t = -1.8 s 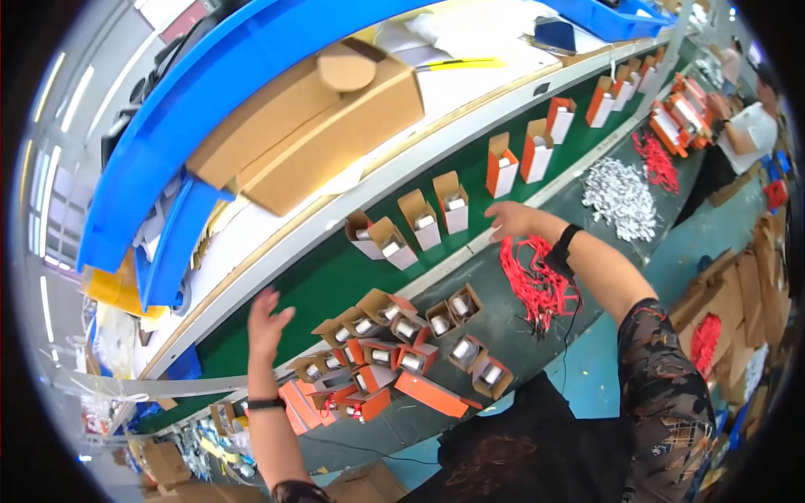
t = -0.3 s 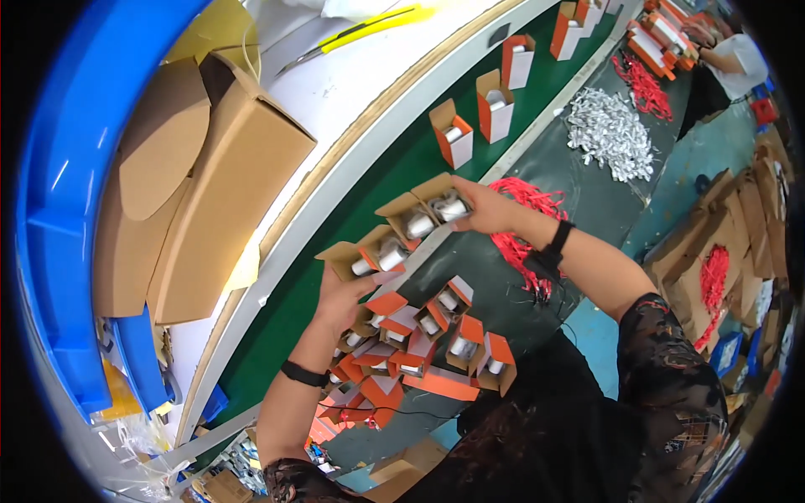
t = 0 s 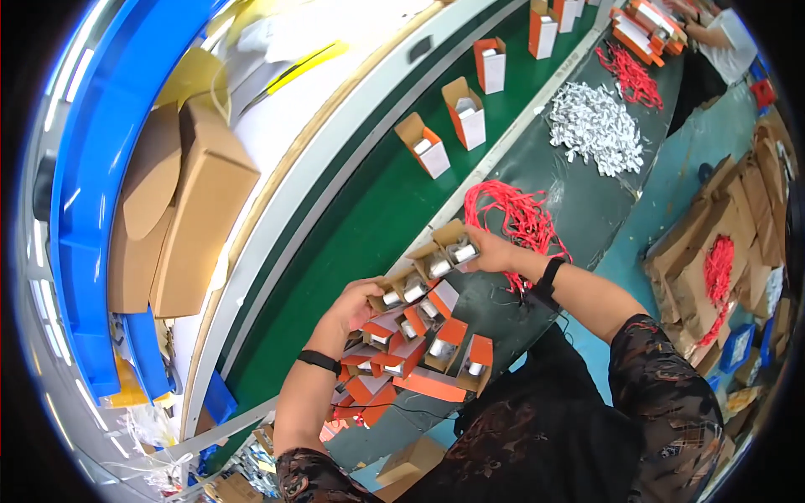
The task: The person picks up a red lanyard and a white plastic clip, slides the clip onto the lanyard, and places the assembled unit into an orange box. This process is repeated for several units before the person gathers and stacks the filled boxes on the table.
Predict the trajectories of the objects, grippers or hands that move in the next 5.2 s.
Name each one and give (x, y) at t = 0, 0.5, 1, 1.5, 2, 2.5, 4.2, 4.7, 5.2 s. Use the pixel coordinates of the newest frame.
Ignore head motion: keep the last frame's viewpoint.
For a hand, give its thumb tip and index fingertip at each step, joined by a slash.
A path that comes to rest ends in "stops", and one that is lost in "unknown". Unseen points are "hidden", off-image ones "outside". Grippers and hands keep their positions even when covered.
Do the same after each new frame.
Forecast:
bundle of red lanyards: (516, 224) (516, 224) (516, 224) (510, 237) (506, 240) (529, 228) (684, 71) (699, 101) (655, 196)
red lanyard: hidden hidden hidden hidden hidden hidden hidden (525, 280) (559, 307)
left hand: (379, 292)/(387, 278) (352, 294)/(336, 286) (491, 389)/(490, 371) (547, 314)/(533, 311) (527, 301)/(498, 307) (552, 244)/(502, 232) (648, 217)/(641, 200) (523, 295)/(519, 297) (543, 344)/(552, 336)
right hand: (465, 267)/(451, 235) (484, 280)/(475, 233) (599, 299)/(597, 287) (516, 217)/(509, 197) (480, 191)/(469, 183) (532, 194)/(533, 190) unknown

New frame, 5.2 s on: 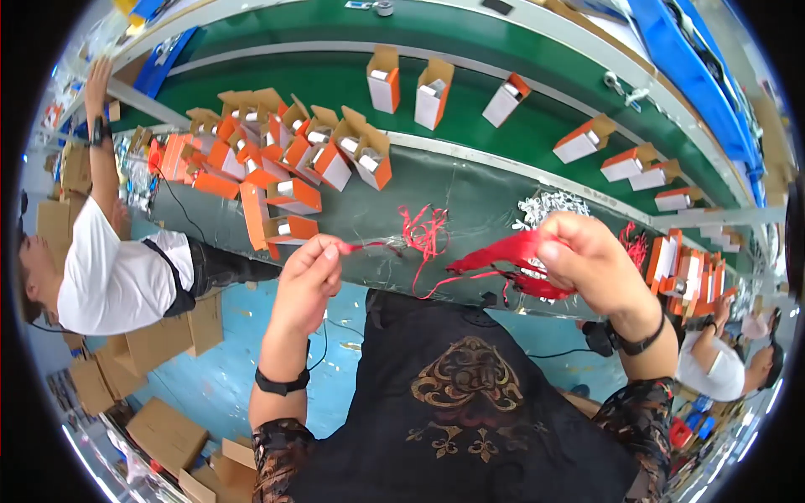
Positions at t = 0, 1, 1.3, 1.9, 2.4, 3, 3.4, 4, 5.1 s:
bundle of red lanyards: (518, 260) (511, 267) (505, 246) (487, 208) stops
red lanyard: (371, 245) (465, 231) (467, 221) (451, 251) (443, 244) (434, 237) (439, 240) (482, 237) (459, 219)
white plastic clip: hidden hidden hidden hidden hidden hidden (567, 222) (504, 254) (471, 201)
left hand: (331, 249)/(343, 255) (486, 255)/(484, 195) (469, 237)/(470, 224) (492, 244)/(499, 226) (497, 275)/(504, 251) (449, 253)/(437, 262) (448, 250)/(438, 249) (511, 235)/(496, 238) (463, 222)/(474, 222)
right hand: (538, 242)/(539, 253) (497, 235)/(496, 241) (513, 220)/(508, 226) (486, 216)/(467, 216) (506, 272)/(512, 265) (530, 219)/(534, 207) (568, 221)/(564, 217) (526, 257)/(516, 250) (488, 222)/(490, 212)

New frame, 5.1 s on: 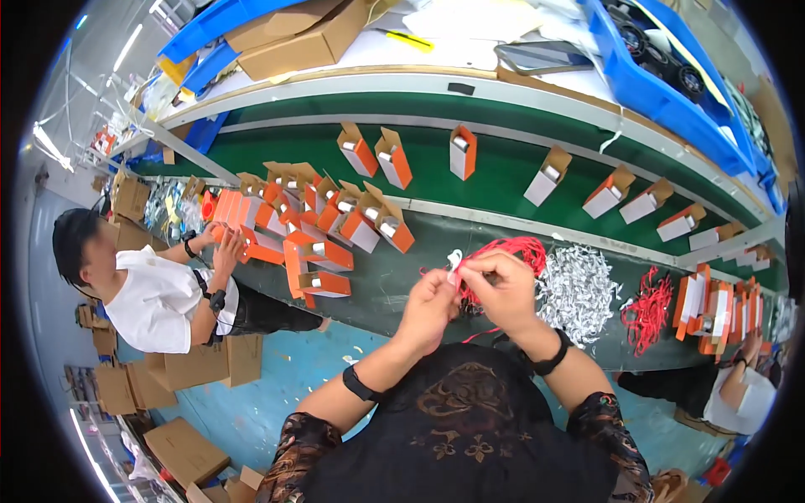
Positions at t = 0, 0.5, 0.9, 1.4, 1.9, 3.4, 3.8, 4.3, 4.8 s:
red lanyard: (458, 277) (405, 238) (341, 160) (321, 154) (306, 142) stops
white plastic clip: (454, 260) (393, 213) (340, 146) (329, 145) hidden hidden hidden hidden hidden
red lanyard: hidden hidden hidden hidden (426, 276) (477, 257) (440, 295) (450, 297) (481, 310)
left hand: (451, 279)/(461, 279) (394, 220)/(393, 217) (339, 140)/(341, 143) (321, 114)/(322, 113) (376, 274)/(374, 271) (390, 246)/(391, 253) (422, 267)/(414, 283) (438, 302)/(422, 303) (470, 313)/(453, 309)
right hand: (465, 278)/(468, 269) (413, 272)/(397, 258) (484, 257)/(478, 245) (505, 285)/(503, 280) (415, 291)/(427, 277) (548, 272)/(546, 266) (513, 313)/(513, 305) (545, 288)/(547, 290) (550, 283)/(556, 282)

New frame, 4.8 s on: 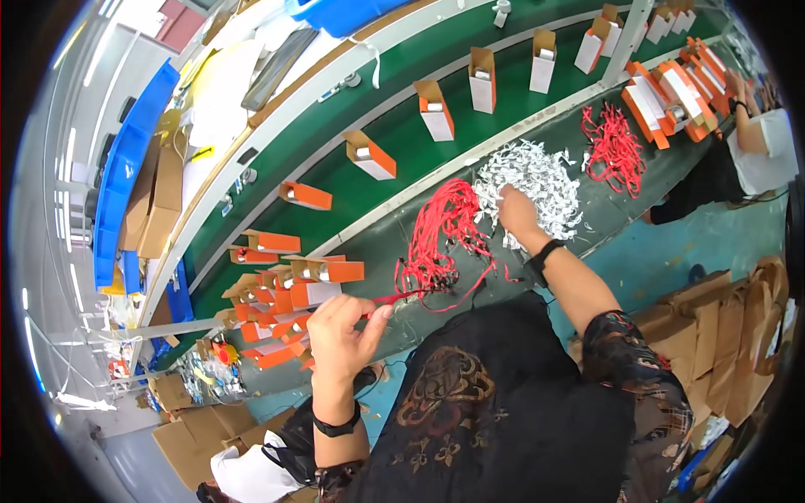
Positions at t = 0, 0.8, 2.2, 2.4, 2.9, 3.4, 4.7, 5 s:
red lanyard: (396, 298) (409, 301) (354, 283) (336, 285) (247, 253) (229, 256) (231, 264) (231, 264)
white plastic clip: (501, 191) (397, 282) (328, 291) (318, 291) (248, 250) hidden hidden hidden
left hand: (388, 308)/(370, 315) (393, 261)/(409, 262) (338, 295)/(345, 287) (321, 291)/(321, 280) (239, 254)/(238, 254) (216, 273)/(217, 269) (411, 312)/(406, 285) (416, 294)/(424, 280)
right hand: (501, 204)/(506, 198) (407, 296)/(388, 287) (355, 289)/(342, 282) (352, 300)/(332, 295) (418, 243)/(406, 238) (453, 238)/(451, 234) (375, 303)/(382, 306) (392, 281)/(395, 285)

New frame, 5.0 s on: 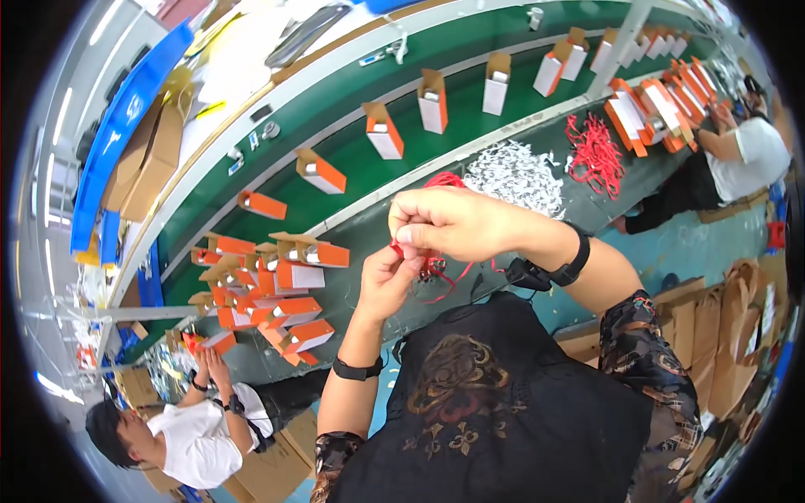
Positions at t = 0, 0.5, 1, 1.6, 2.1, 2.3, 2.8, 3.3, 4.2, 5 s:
red lanyard: (399, 251) (419, 255) (419, 246) (413, 241) (402, 276) (379, 260) (316, 296) (227, 277) hidden hidden
white plastic clip: hidden (471, 184) (476, 194) (419, 249) (396, 243) (382, 234) (331, 275) (249, 270) hidden hidden
left hand: (417, 263)/(424, 250) (400, 275)/(403, 281) (390, 273)/(389, 272) (401, 253)/(397, 253) (414, 264)/(422, 257) (412, 268)/(407, 256) (338, 273)/(341, 269) (250, 271)/(247, 262) (186, 240)/(184, 236) (192, 215)/(195, 202)
right hand: (405, 236)/(406, 242) (471, 194)/(472, 197) (477, 201)/(478, 199) (411, 260)/(404, 259) (406, 250)/(405, 247) (397, 237)/(392, 232) (341, 268)/(328, 268) (291, 285)/(271, 273) (361, 245)/(353, 238) (403, 249)/(397, 241)

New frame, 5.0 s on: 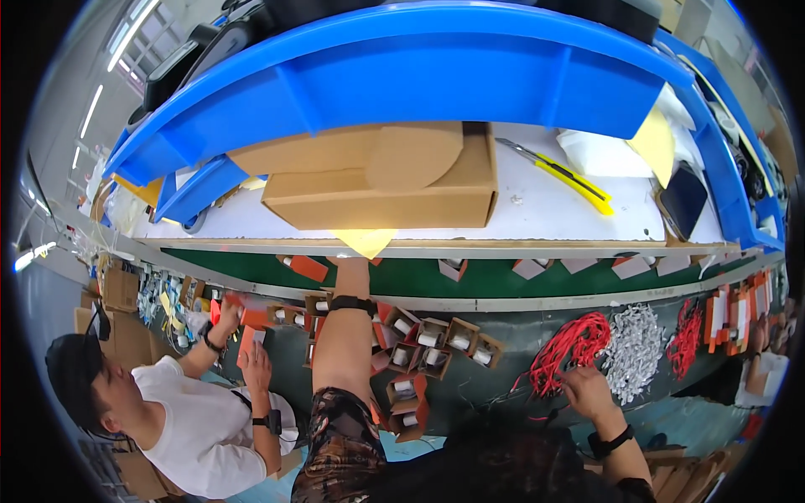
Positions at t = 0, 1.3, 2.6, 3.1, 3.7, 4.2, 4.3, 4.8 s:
red lanyard: hidden (528, 396) (542, 420) (555, 415) (571, 424) (571, 437) (581, 431) (568, 421)
white plastic clip: hidden hidden hidden (598, 366) (570, 420) (570, 428) (583, 409) (550, 432)
left hand: (326, 206)/(335, 189) (467, 443)/(463, 438) (543, 422)/(537, 429) (548, 424)/(544, 426) (580, 425)/(565, 427) (569, 411)/(571, 414) (576, 417)/(584, 412) (553, 421)/(556, 422)
right hand: (566, 386)/(565, 377) (526, 416)/(529, 405) (592, 380)/(597, 372) (595, 376)/(594, 373) (575, 424)/(565, 419) (589, 429)/(596, 423) (599, 421)/(604, 416) (576, 434)/(580, 430)

